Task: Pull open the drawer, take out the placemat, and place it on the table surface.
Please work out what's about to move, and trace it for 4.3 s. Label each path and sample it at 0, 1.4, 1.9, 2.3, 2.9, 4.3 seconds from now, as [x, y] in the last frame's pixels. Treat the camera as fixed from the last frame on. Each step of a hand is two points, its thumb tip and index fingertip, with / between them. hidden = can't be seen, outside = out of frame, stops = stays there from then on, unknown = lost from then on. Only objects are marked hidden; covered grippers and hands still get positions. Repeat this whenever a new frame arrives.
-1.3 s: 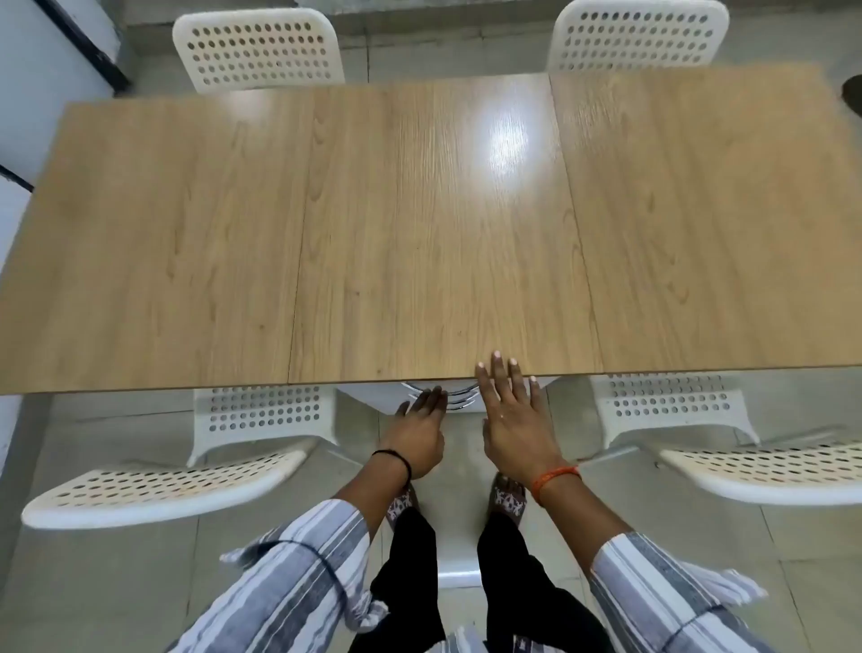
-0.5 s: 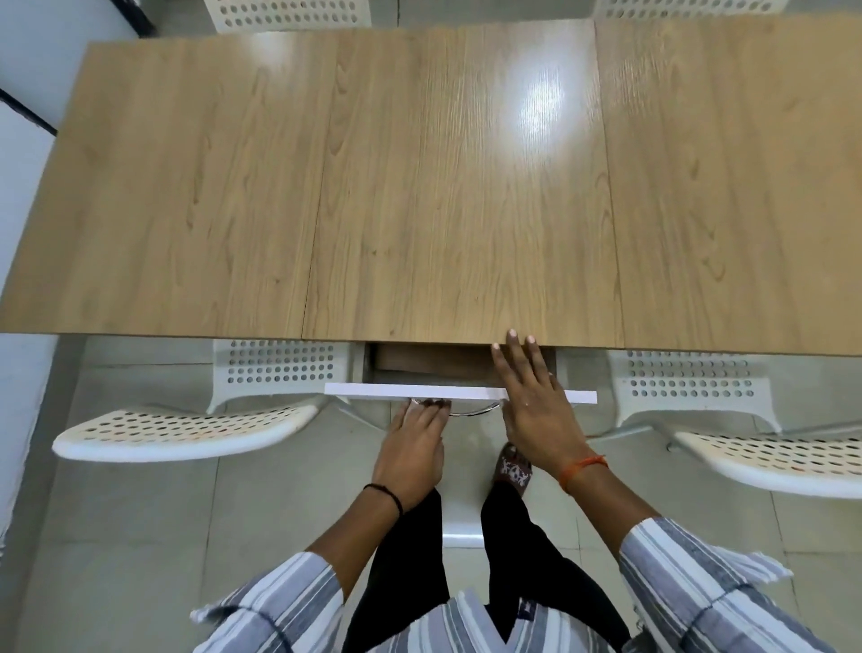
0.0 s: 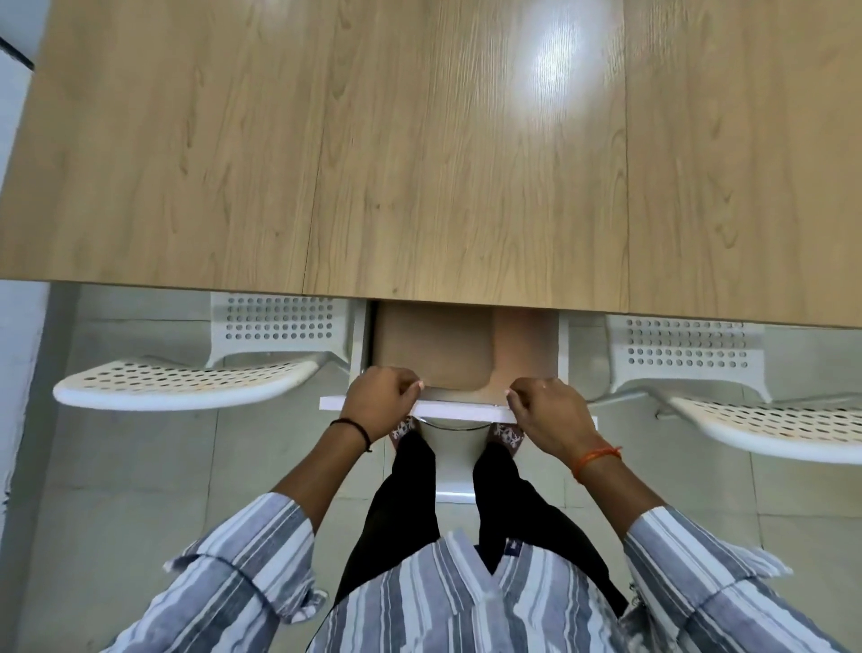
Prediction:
white drawer: [461, 377] [457, 403] stops
stack of tan placemats: [438, 347] [445, 384] [454, 393] [437, 415] [445, 313] [482, 186]
left hand: [418, 378]/[419, 385] [416, 376]/[389, 380] [410, 400]/[410, 396] [381, 397]/[373, 399] [370, 331]/[375, 322] [350, 237]/[368, 241]
right hand: [510, 388]/[515, 403] [487, 430]/[502, 391] [488, 402]/[513, 368] [510, 431]/[493, 424] [538, 305]/[522, 285] [570, 261]/[575, 247]

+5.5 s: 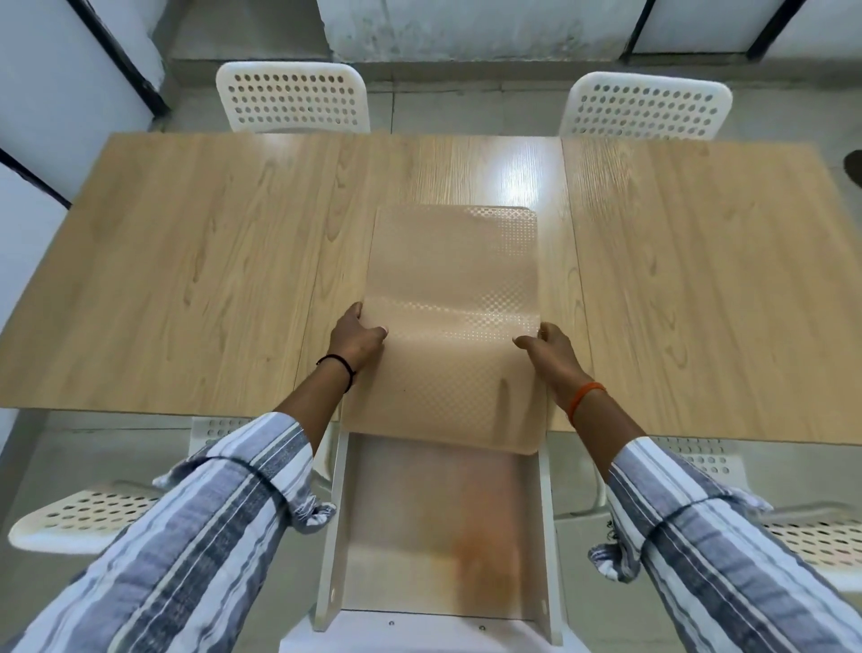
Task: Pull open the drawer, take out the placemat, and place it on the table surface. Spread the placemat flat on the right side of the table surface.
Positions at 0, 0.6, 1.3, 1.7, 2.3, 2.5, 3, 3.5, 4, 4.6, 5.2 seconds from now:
stack of tan placemats: [448, 327] [448, 315] [445, 316] [446, 316] [421, 310] stops
tan textured placemat: hidden hidden hidden hidden [447, 312] [455, 312] [534, 341] [693, 395] [807, 373] [782, 320] [806, 328]
left hand: [383, 327]/[362, 310] [378, 352]/[356, 336] [372, 339]/[348, 330] [363, 341]/[343, 331] [366, 321]/[362, 310] [372, 324]/[372, 315] [444, 334]/[435, 309] [587, 356]/[581, 339] [717, 384]/[718, 383] [814, 409]/[799, 407] [693, 326]/[632, 321]
right hand: [513, 334]/[530, 331] [502, 374]/[528, 350] [516, 364]/[537, 341] [525, 358]/[537, 335] [526, 332]/[534, 334] [547, 325]/[554, 324] [643, 352]/[648, 327] [840, 422]/[856, 397] outside outside outside

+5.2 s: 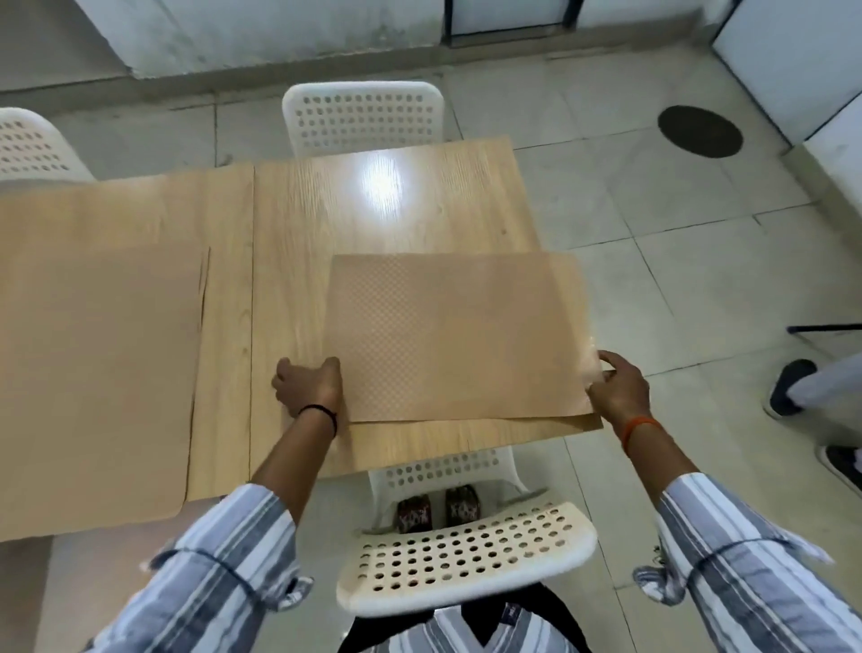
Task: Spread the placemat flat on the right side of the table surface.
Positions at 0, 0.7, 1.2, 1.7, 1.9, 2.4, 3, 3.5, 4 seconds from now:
tan textured placemat: [461, 337] [448, 358] [445, 368] [448, 366] [447, 365] [447, 360] stops
left hand: [331, 361]/[284, 363] [327, 419]/[302, 390] [334, 444]/[314, 401] [398, 436]/[382, 389] [403, 416]/[384, 386] [420, 396]/[407, 336] [411, 364]/[409, 305] [412, 368]/[399, 282] [412, 367]/[400, 279]
right hand: [596, 389]/[594, 358] [585, 408]/[586, 375] [581, 411]/[581, 368] [476, 426]/[475, 379] [476, 423]/[474, 378] [474, 409]/[466, 356] [473, 391]/[468, 356] [428, 313]/[429, 280] [472, 296]/[489, 260]

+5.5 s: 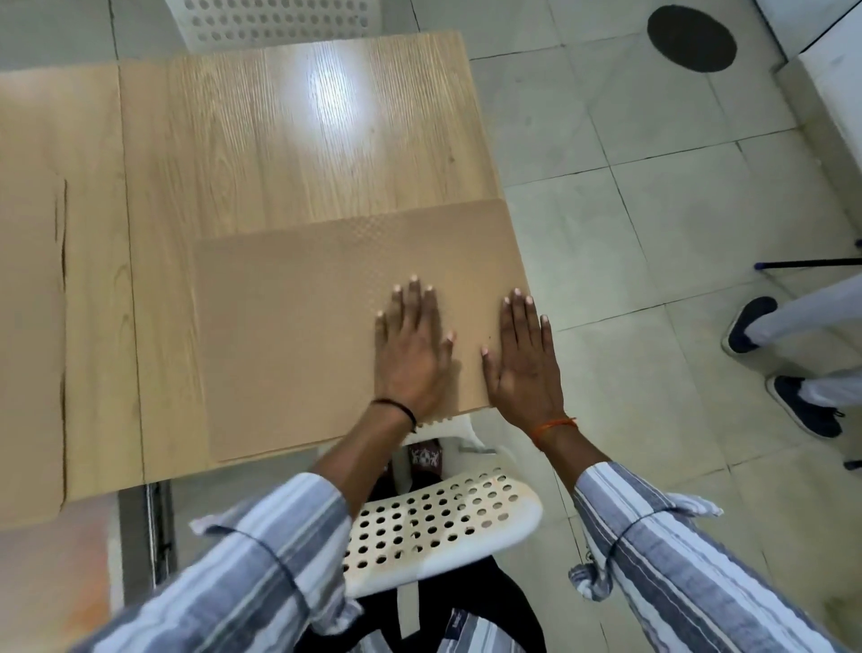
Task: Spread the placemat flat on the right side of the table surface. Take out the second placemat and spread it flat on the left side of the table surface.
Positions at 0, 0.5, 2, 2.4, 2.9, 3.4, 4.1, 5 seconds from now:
left hand: [450, 331]/[424, 282] [393, 357]/[370, 312] [322, 272]/[292, 233] [286, 337]/[248, 299] [248, 383]/[216, 349] [46, 463]/[70, 451] outside outside
right hand: [490, 345]/[512, 302] [499, 348]/[503, 306] [396, 336]/[400, 284] [395, 338]/[399, 285] [393, 338]/[395, 288] [228, 387]/[217, 364] outside/[20, 429] outside/[16, 441]

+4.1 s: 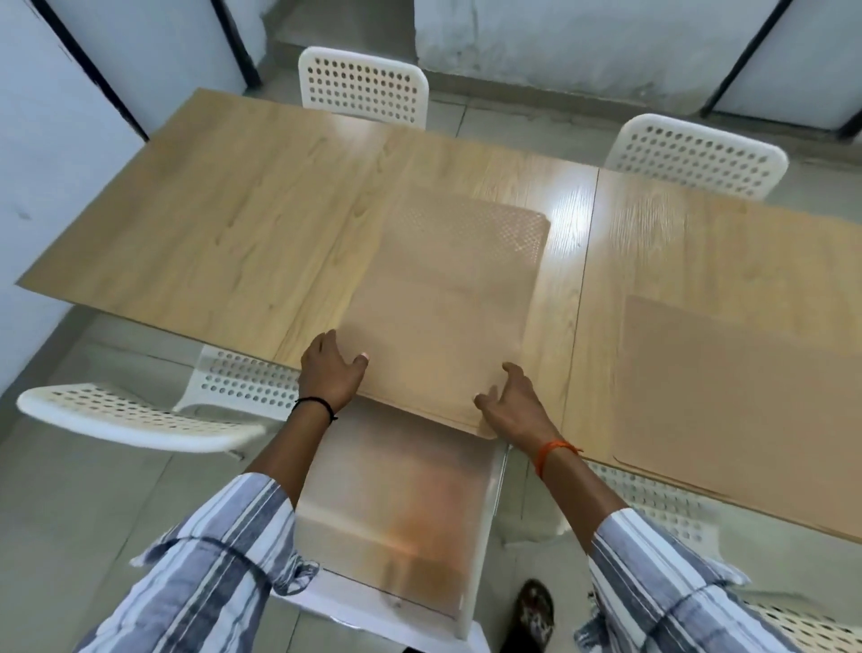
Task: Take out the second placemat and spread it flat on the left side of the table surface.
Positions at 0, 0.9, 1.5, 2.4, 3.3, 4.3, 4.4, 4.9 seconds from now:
tan textured placemat: [444, 307] [444, 307] [445, 304] [443, 304] [399, 313] [132, 276] [128, 268] [186, 265]
left hand: [362, 354]/[331, 334] [352, 335]/[336, 325] [355, 335]/[350, 339] [342, 333]/[341, 313] [293, 356]/[289, 345] [25, 335]/[24, 331] [38, 329]/[39, 328] [54, 277]/[68, 285]
right hand: [478, 394]/[505, 364] [503, 382]/[511, 371] [507, 386]/[528, 367] [500, 397]/[507, 368] [500, 399]/[492, 354] [223, 318]/[228, 289] [224, 302]/[255, 287] [262, 304]/[286, 285]

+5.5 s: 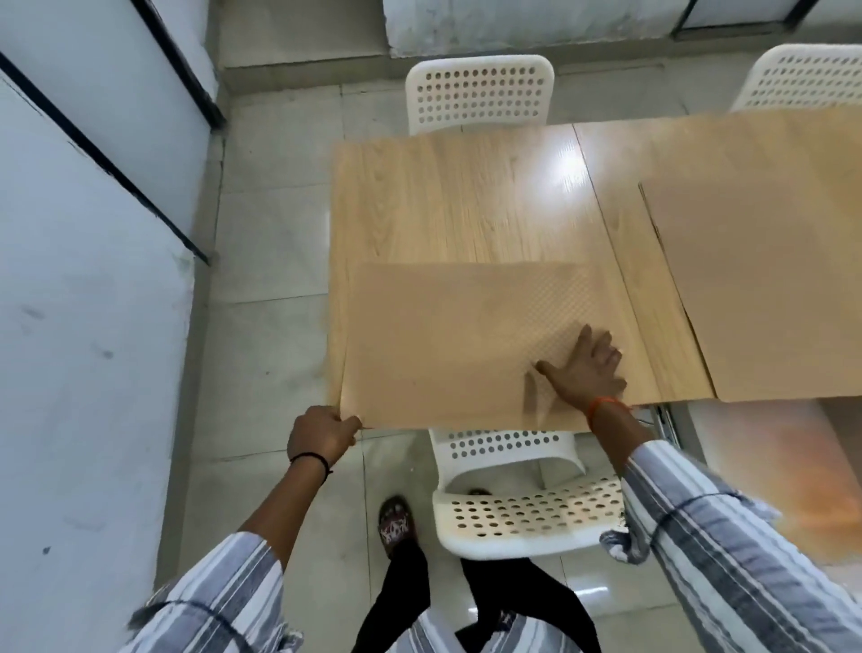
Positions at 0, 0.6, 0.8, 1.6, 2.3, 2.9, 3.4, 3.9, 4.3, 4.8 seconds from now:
tan textured placemat: [478, 346] [476, 338] [474, 333] [465, 332] [467, 333] [462, 326] stops
left hand: [360, 416]/[355, 434] [361, 411]/[332, 421] [363, 412]/[334, 425] [346, 402]/[359, 355] [382, 373]/[364, 352] [448, 322]/[440, 261] [449, 319]/[427, 254] [459, 288]/[428, 258] [456, 290]/[427, 260] [450, 291]/[427, 261]
right hand: [536, 362]/[590, 327] [481, 387]/[534, 333] [482, 383]/[532, 327] [473, 379]/[522, 323] [473, 380]/[519, 325] [491, 296]/[505, 281] [461, 275]/[479, 242] [525, 269]/[544, 239] [554, 293]/[577, 262] [489, 362]/[509, 322]

